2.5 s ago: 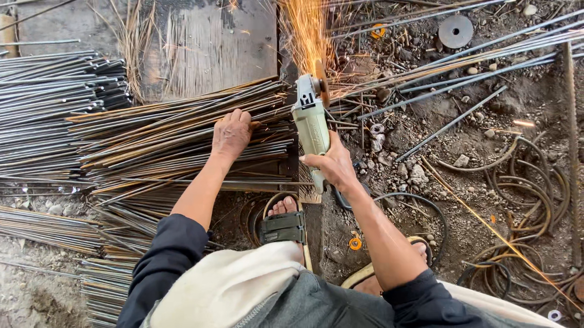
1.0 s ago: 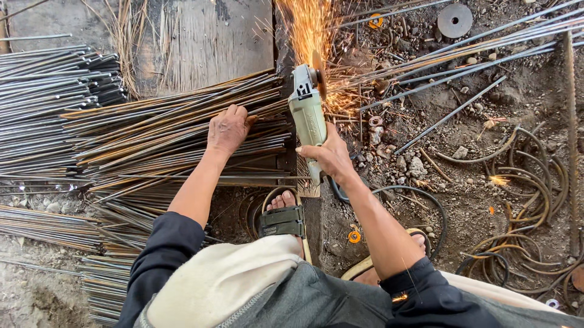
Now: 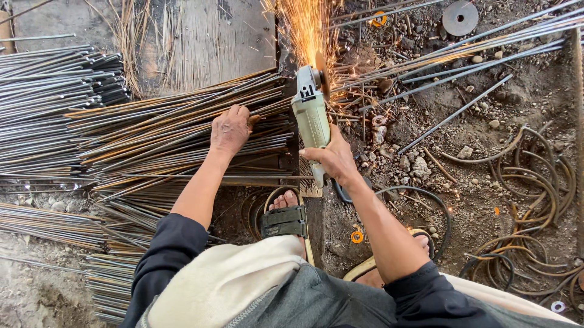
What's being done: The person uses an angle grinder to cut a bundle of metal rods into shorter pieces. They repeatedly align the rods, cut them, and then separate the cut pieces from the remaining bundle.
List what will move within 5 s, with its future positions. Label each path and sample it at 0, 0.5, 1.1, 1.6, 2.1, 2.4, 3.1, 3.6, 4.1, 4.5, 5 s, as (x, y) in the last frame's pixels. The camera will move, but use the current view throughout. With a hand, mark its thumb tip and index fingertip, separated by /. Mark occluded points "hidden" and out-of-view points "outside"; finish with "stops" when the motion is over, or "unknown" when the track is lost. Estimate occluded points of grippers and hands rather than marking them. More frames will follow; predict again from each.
pale green angle grinder: (312, 117) (311, 117) (312, 116) (313, 117) (317, 123) (342, 106) (339, 99) (407, 96) (487, 123) (479, 122) (479, 122)
bundle of long metal rods: (429, 62) (435, 61) (437, 61) (435, 61) (484, 49) stops
single short rusty metal rod: (235, 177) (235, 177) (235, 177) (235, 177) (235, 177) (235, 177) (235, 177) (235, 177) (243, 176) (251, 172) (278, 114)
left hand: (256, 118)/(243, 120) (256, 118)/(243, 119) (256, 120)/(244, 122) (256, 119)/(244, 121) (258, 118)/(241, 120) (221, 128)/(204, 129) (330, 182)/(324, 172) (296, 177)/(293, 164) (235, 181)/(230, 174) (237, 176)/(234, 175) (267, 129)/(264, 135)
right hand: (301, 153)/(321, 126) (301, 153)/(324, 125) (302, 153)/(321, 126) (305, 153)/(323, 127) (303, 161)/(322, 133) (320, 146)/(343, 116) (315, 139)/(337, 112) (376, 128)/(413, 108) (453, 154)/(500, 146) (431, 149)/(492, 145) (428, 147)/(487, 146)

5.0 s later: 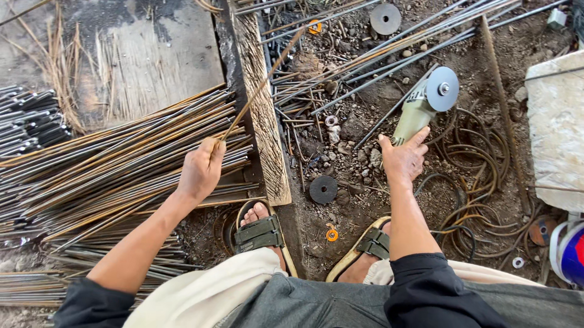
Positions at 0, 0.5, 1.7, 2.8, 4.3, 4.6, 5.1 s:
bundle of long metal rods: (388, 52) (388, 52) (385, 44) (377, 43) (383, 42) (382, 57) (369, 63)
single short rusty metal rod: (228, 130) (204, 110) hidden hidden hidden hidden hidden
left hand: (223, 145)/(222, 151) (208, 97)/(221, 106) (303, 68)/(302, 81) (322, 91)/(317, 94) (231, 140)/(219, 147) (260, 119)/(254, 111) (279, 120)/(268, 138)
right hand: (380, 138)/(429, 129) (390, 126)/(434, 121) (363, 58)/(364, 60) (345, 61)/(350, 65) (369, 50)/(347, 62) (322, 90)/(302, 102) (240, 130)/(232, 137)

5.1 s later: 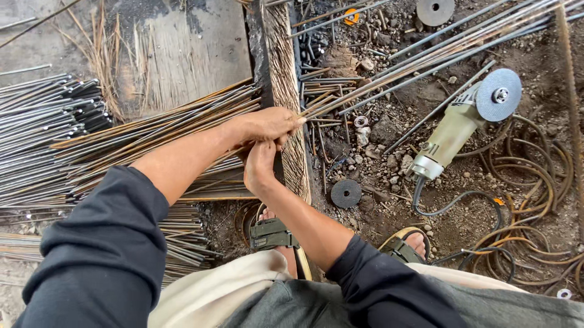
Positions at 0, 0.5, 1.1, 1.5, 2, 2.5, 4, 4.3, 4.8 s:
pale green angle grinder: (459, 126) (459, 126) (467, 123) (467, 124) (466, 125) (469, 131) (334, 107) (297, 124) (288, 128)
bundle of long metal rods: (406, 67) (395, 59) (403, 57) (405, 59) (397, 62) (391, 62) (384, 66) (384, 66) (389, 67)
left hand: (304, 119)/(292, 137) (262, 121)/(251, 130) (268, 112)/(259, 125) (272, 121)/(258, 121) (267, 125)/(255, 122) (278, 121)/(260, 117) (324, 187)/(330, 201) (240, 131)/(225, 125) (242, 130)/(232, 132)
right hand: (263, 128)/(255, 134) (358, 91)/(360, 90) (437, 135)/(477, 138) (423, 137)/(478, 140) (422, 145)/(479, 143) (436, 153)/(465, 143) (301, 150)/(339, 112) (290, 171)/(316, 127) (281, 168)/(304, 128)

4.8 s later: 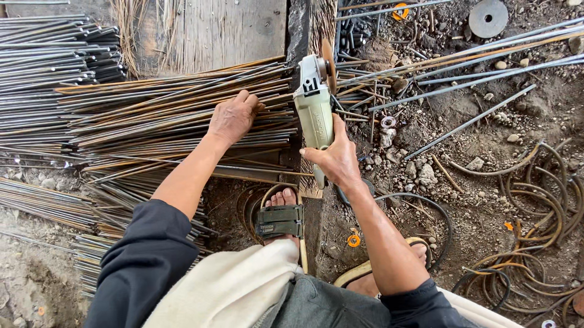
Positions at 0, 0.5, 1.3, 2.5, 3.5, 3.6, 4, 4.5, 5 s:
bundle of long metal rods: (438, 64) (441, 61) (459, 61) (470, 63) (463, 65) (463, 65) (469, 63) (474, 68) (475, 71)

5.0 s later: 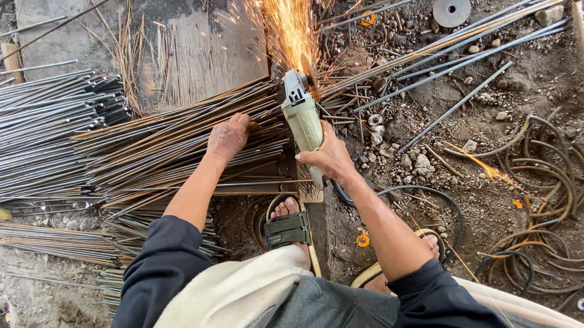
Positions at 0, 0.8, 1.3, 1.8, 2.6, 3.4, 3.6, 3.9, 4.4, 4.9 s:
pale green angle grinder: (304, 119) (304, 120) (303, 120) (316, 120) (355, 97) (481, 91) (499, 94) (503, 105) (484, 111) (480, 112)
single short rusty metal rod: (228, 184) (228, 184) (228, 184) (228, 184) (228, 184) (228, 184) (233, 184) (226, 184) (227, 181) (247, 165)
left hand: (250, 124)/(244, 126) (250, 124)/(244, 125) (253, 124)/(245, 125) (233, 132)/(229, 131) (341, 177)/(334, 191) (278, 185)/(274, 178) (269, 188)/(265, 179) (266, 186)/(261, 178) (253, 188)/(249, 181) (254, 172)/(249, 175)
right hand: (297, 156)/(317, 122) (297, 159)/(318, 125) (295, 157)/(316, 123) (302, 162)/(324, 126) (322, 125)/(352, 103) (449, 101)/(477, 97) (475, 92)/(490, 92) (456, 125)/(513, 117) (431, 143)/(496, 126) (430, 142)/(492, 130)

